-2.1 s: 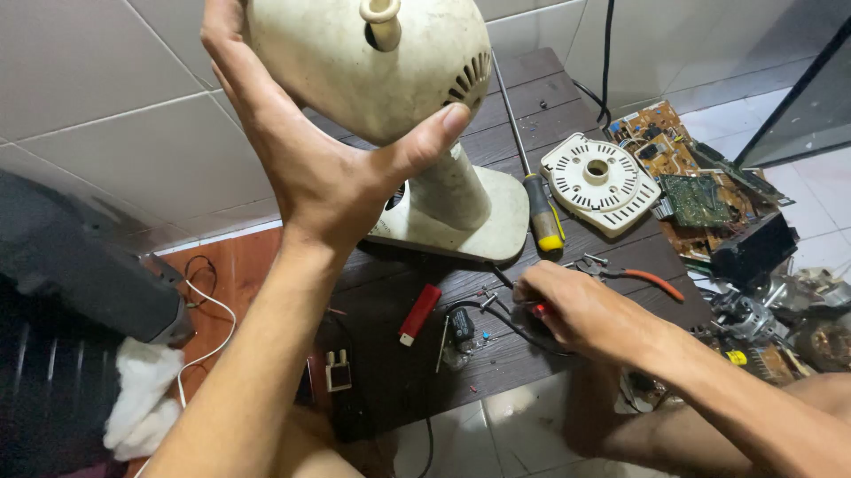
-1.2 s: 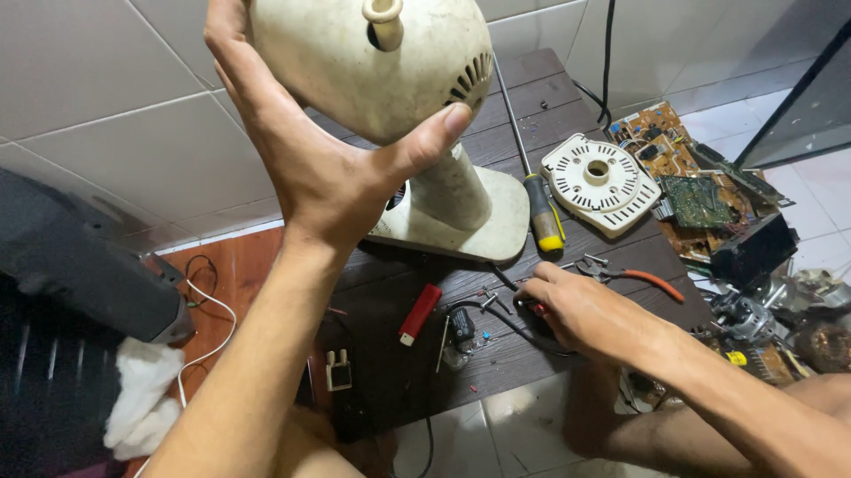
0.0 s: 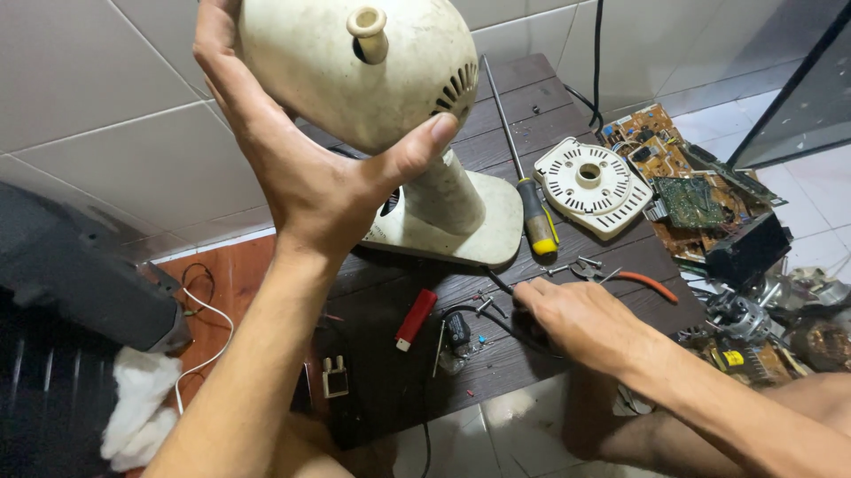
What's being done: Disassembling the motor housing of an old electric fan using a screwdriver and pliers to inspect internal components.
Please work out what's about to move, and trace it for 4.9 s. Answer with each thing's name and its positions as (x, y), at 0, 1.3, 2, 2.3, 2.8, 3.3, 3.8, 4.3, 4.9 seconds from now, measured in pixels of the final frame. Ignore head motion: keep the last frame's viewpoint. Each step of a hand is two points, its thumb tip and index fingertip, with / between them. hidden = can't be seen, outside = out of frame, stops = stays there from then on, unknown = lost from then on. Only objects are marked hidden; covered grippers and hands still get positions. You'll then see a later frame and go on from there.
cream electric fan body with motor housing: (362, 80) (364, 83) (369, 55) stops
red-handled screwdriver: hidden hidden (617, 181) (569, 172) (566, 155) (557, 173) (520, 194) (537, 171) (558, 178)
short silver screw: hidden hidden (514, 140) (482, 119) (469, 115) (468, 116) (468, 112) (476, 111) (487, 109)
right hand: (549, 312)/(537, 310) (570, 332)/(498, 286) (525, 153)/(537, 98) (485, 133)/(500, 116) (469, 121)/(479, 109) (480, 125)/(486, 112) (481, 121)/(484, 112) (488, 108)/(493, 129) (490, 123)/(497, 117)

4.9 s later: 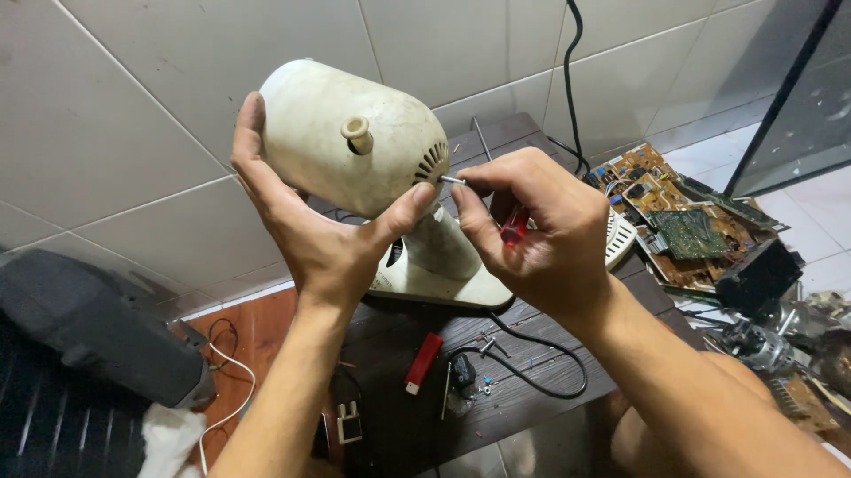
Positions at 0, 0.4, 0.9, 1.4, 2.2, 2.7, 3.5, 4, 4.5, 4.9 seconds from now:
red-handled screwdriver: (515, 228) (512, 229) (497, 227) (499, 222) (515, 209) (498, 233) (496, 223) (498, 209) (509, 205) (497, 202)
right hand: (456, 189)/(461, 184) (452, 195)/(453, 181) (448, 186)/(455, 199) (451, 186)/(460, 217) (457, 203)/(463, 185) (451, 188)/(451, 181) (451, 182)/(460, 193) (451, 170)/(458, 206) (456, 177)/(452, 208) (449, 171)/(474, 224)

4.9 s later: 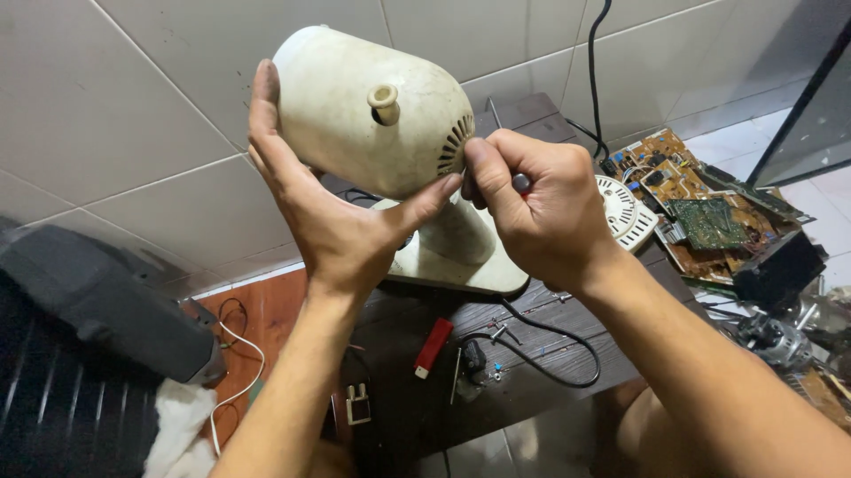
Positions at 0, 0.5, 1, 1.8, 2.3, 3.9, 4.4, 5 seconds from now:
cream electric fan body with motor housing: (375, 119) (376, 118) (378, 118) (411, 99) (413, 119) (421, 118) (428, 113) (419, 110)
red-handled screwdriver: (521, 183) (529, 190) (538, 192) (580, 205) (568, 265) (549, 222) (550, 211) (593, 207)
short silver screw: (471, 156) (476, 153) (482, 151) (510, 181) (514, 241) hidden (469, 257) (498, 156)
left hand: (453, 176)/(262, 76) (456, 174)/(261, 74) (463, 178)/(261, 78) (468, 183)/(295, 57) (451, 188)/(329, 54) (468, 185)/(313, 60) (481, 162)/(323, 57) (464, 174)/(309, 59)
right hand: (472, 149)/(496, 206) (473, 160)/(473, 191) (481, 160)/(487, 173) (532, 191)/(511, 171) (543, 247)/(515, 234) (494, 312)/(418, 223) (574, 275)/(548, 202) (566, 176)/(554, 148)

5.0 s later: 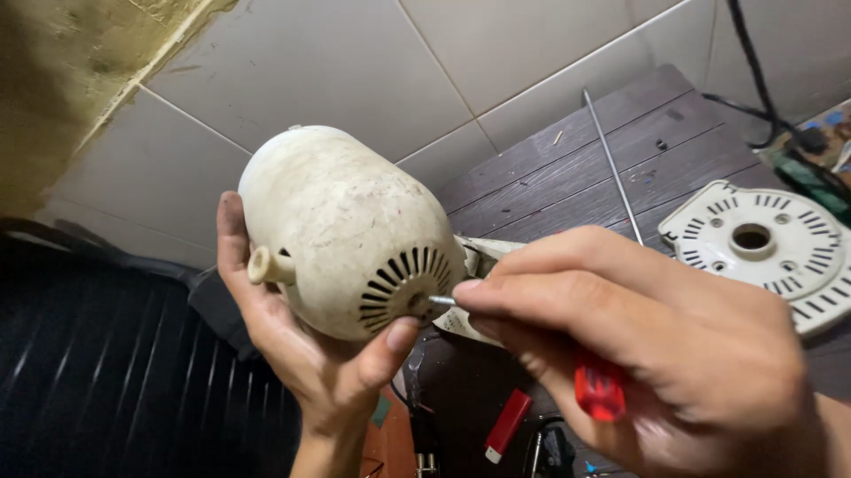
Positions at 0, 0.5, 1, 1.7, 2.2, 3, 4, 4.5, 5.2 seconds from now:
cream electric fan body with motor housing: (351, 235) (327, 251) (316, 259) (308, 264) (303, 266) (295, 271) (284, 276) (273, 279) (273, 279)
red-handled screwdriver: (600, 388) (532, 424) (518, 408) (540, 365) (537, 357) (533, 343) (578, 330) (582, 355) (549, 359)
short silver screw: (443, 300) (407, 324) (398, 327) (410, 307) hidden hidden hidden (448, 290) (435, 287)
left hand: (397, 328)/(225, 203) (416, 321)/(206, 222) (412, 328)/(204, 226) (408, 329)/(196, 227) (405, 334)/(193, 230) (400, 341)/(186, 233) (393, 349)/(180, 235) stops
right hand: (563, 318)/(533, 281) (450, 351)/(429, 320) (433, 339)/(422, 319) (438, 313)/(435, 303) (443, 295)/(455, 307) (445, 282)/(482, 325) (472, 308)/(464, 276) (484, 275)/(491, 266) (471, 274)/(483, 270)

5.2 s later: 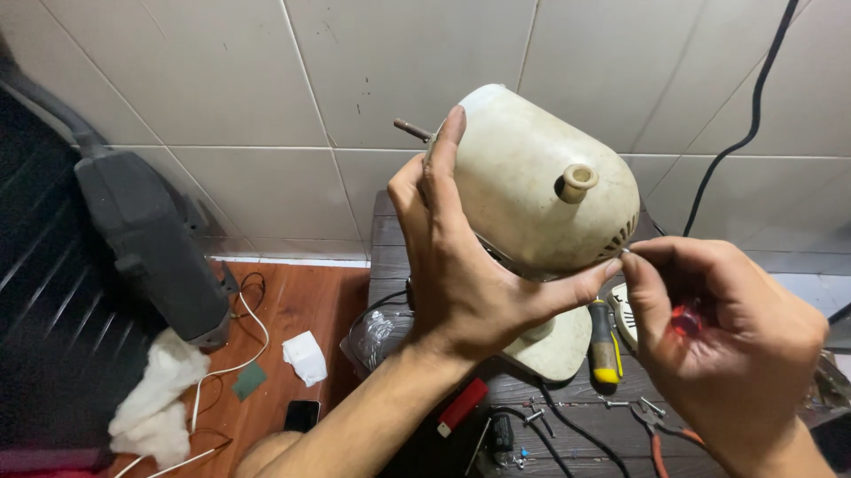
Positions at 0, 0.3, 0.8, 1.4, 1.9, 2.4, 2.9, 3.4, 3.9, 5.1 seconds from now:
red-handled screwdriver: (686, 321) (690, 311) (708, 292) (697, 362) (632, 425) (727, 389) (719, 355) (714, 309) (702, 329) (613, 353)
short silver screw: (625, 250) hidden hidden hidden (597, 423) (602, 424) (602, 424) (602, 424) (602, 424) hidden
white vented motor cover plate: (622, 316) (622, 316) (622, 316) (622, 316) (622, 316) (622, 316) (745, 333) (710, 280) (680, 297) (650, 298)
left hand: (614, 278)/(447, 116) (616, 279)/(447, 117) (616, 278)/(445, 122) (609, 265)/(453, 137) (603, 261)/(464, 137) (595, 253)/(473, 137) (576, 247)/(484, 169) (573, 253)/(472, 156) (591, 255)/(472, 125) (602, 217)/(461, 133)
right hand: (635, 252)/(644, 253) (635, 251)/(641, 256) (634, 243)/(632, 257) (627, 355)/(631, 352) (611, 428)/(627, 423) (697, 400)/(695, 377) (667, 388)/(707, 330) (674, 305)/(692, 289) (656, 347)/(685, 305) (543, 389)/(540, 381)

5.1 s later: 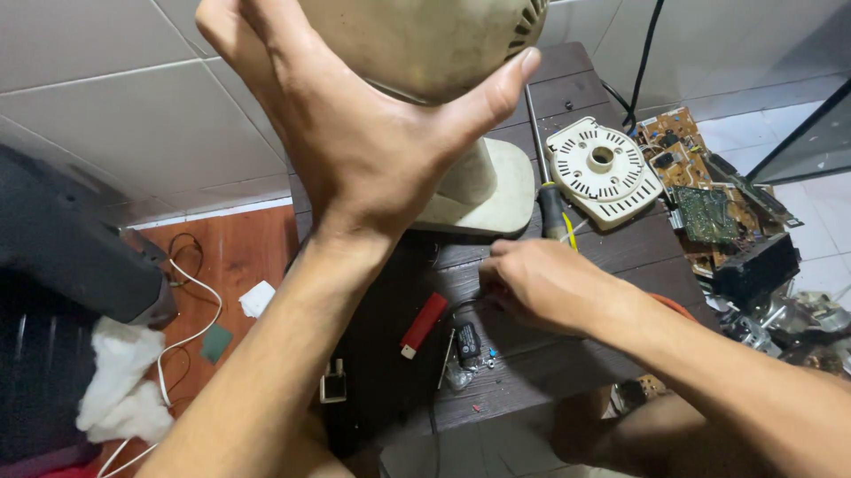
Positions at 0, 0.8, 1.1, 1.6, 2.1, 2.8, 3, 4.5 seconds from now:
cream electric fan body with motor housing: (425, 40) (420, 75) (423, 80) (417, 73) outside outside stops
red-handled screwdriver: (569, 235) (539, 276) (554, 262) (548, 260) (523, 285) (736, 143) (726, 154) (677, 137)
long silver bolt: (445, 358) (445, 358) (462, 355) (471, 352) (497, 320) (609, 64) (594, 81) (571, 80)
left hand: (530, 68)/outside (516, 95)/(285, 2) (514, 93)/(295, 15) (517, 91)/outside (510, 92)/outside (505, 84)/outside (507, 85)/outside (515, 89)/outside
right hand: (503, 288)/(499, 281) (492, 371)/(456, 334) (484, 359)/(487, 332) (491, 327)/(492, 330) (526, 304)/(526, 298) (655, 101)/(663, 86) (644, 119)/(650, 101) (633, 74)/(592, 153)

